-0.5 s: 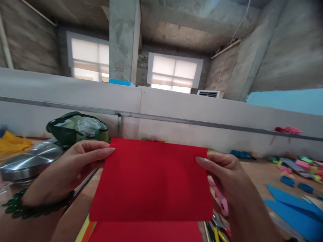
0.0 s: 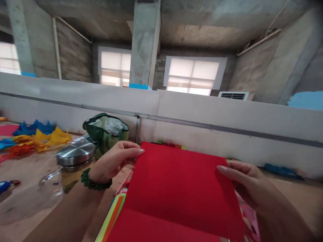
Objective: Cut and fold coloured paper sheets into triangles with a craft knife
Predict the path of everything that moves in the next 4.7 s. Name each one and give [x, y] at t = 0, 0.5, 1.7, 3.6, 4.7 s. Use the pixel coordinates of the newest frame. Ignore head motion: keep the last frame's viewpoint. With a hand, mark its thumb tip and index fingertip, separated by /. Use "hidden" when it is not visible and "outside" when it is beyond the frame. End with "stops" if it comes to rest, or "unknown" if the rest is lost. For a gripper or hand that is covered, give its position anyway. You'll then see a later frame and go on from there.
folded red paper sheet: [182, 190] [177, 189] [163, 241] [160, 235] outside
left hand: [147, 151]/[144, 155] [145, 154]/[140, 156] [136, 212]/[143, 190] outside outside
right hand: [217, 170]/[215, 171] [219, 170]/[217, 174] [187, 231]/outside unknown

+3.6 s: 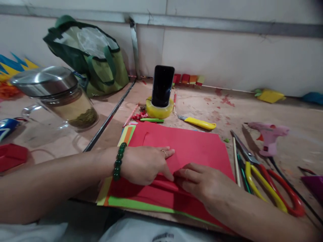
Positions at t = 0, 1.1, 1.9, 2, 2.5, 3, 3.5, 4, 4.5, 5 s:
folded red paper sheet: [178, 160] [179, 173] [177, 171] [176, 170] [175, 172] [175, 174] [187, 187] [184, 177] [192, 180] [192, 180]
thin wooden stick: [236, 161] [236, 161] [236, 161] [236, 161] [236, 161] [236, 161] [236, 161] [236, 161] [236, 161] [238, 169]
yellow-handled scissors: [255, 169] [255, 169] [255, 169] [255, 169] [255, 169] [255, 169] [255, 169] [255, 169] [255, 169] [266, 176]
left hand: [155, 172]/[175, 181] [175, 237]/[174, 187] outside/[165, 196] outside/[165, 197] outside/[156, 194] [136, 236]/[134, 191] outside/[165, 193] [132, 217]/[144, 187] [150, 220]/[161, 192] [170, 218]/[181, 193]

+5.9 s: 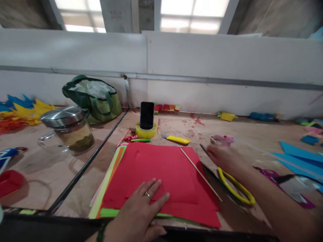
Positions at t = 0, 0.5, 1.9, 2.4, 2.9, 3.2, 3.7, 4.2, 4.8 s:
folded red paper sheet: [165, 175] [165, 175] [162, 180] [164, 181] [167, 180] hidden hidden hidden [173, 178]
green craft knife: [218, 182] [218, 182] [218, 184] [217, 195] [221, 215] [216, 213] [213, 213] [209, 214] [221, 212]
left hand: [160, 229]/[169, 196] [161, 220]/[170, 200] [169, 183]/[166, 161] [167, 177]/[167, 156] [169, 191]/[176, 167] unknown

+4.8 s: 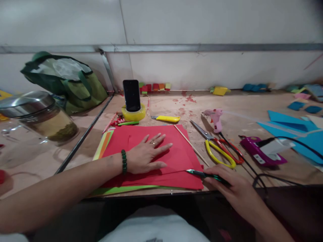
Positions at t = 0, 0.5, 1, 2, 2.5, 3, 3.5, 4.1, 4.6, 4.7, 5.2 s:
green craft knife: [206, 176] [204, 178] [197, 178] [193, 176] [186, 178] [179, 179] [167, 180] [159, 181] [177, 172] [215, 154] [210, 152]
left hand: [166, 168]/[171, 146] [160, 171]/[167, 149] unknown
right hand: [209, 178]/[203, 173] [207, 179]/[202, 177] [202, 179]/[197, 178] [196, 177]/[190, 174] [191, 178]/[185, 176] [185, 179]/[180, 179] [175, 179]/[170, 178] [169, 180]/[165, 180] [189, 176]/[183, 168] [211, 161]/[207, 151] [190, 162]/[190, 150]

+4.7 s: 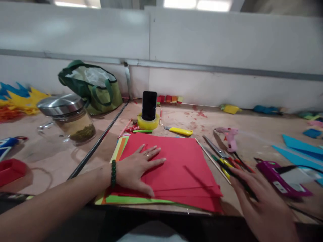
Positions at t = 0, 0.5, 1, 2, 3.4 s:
folded red paper sheet: [177, 166] [174, 168] [171, 169] [171, 171] [174, 168]
green craft knife: [236, 176] [229, 173] stops
left hand: [154, 195]/[166, 161] [151, 194]/[164, 174] [161, 175]/[162, 142] [165, 204]/[171, 165] [171, 206]/[167, 177]
right hand: [232, 183]/[227, 171] [206, 180]/[206, 167] [197, 171]/[203, 158] [188, 202]/[183, 186] [198, 197]/[183, 179]

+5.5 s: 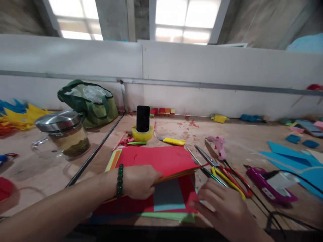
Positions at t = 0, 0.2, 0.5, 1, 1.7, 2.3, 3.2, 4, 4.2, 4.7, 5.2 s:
small light blue paper piece: [169, 196] [169, 196] [169, 196] [169, 196] [166, 193] [166, 197] [168, 201] [195, 194] [195, 194] [195, 194] hidden
left hand: [152, 186]/[156, 185] [152, 185]/[153, 185] [151, 186]/[154, 188] [151, 174]/[149, 179] unknown
right hand: [194, 195]/[197, 201] [193, 204]/[190, 200] [197, 210]/[190, 201] [180, 214]/[179, 189] [187, 209]/[178, 184] [183, 216]/[172, 196] [192, 212]/[180, 203] [185, 171]/[183, 172] [188, 172]/[197, 177] [178, 170]/[186, 170] [188, 183]/[184, 182]

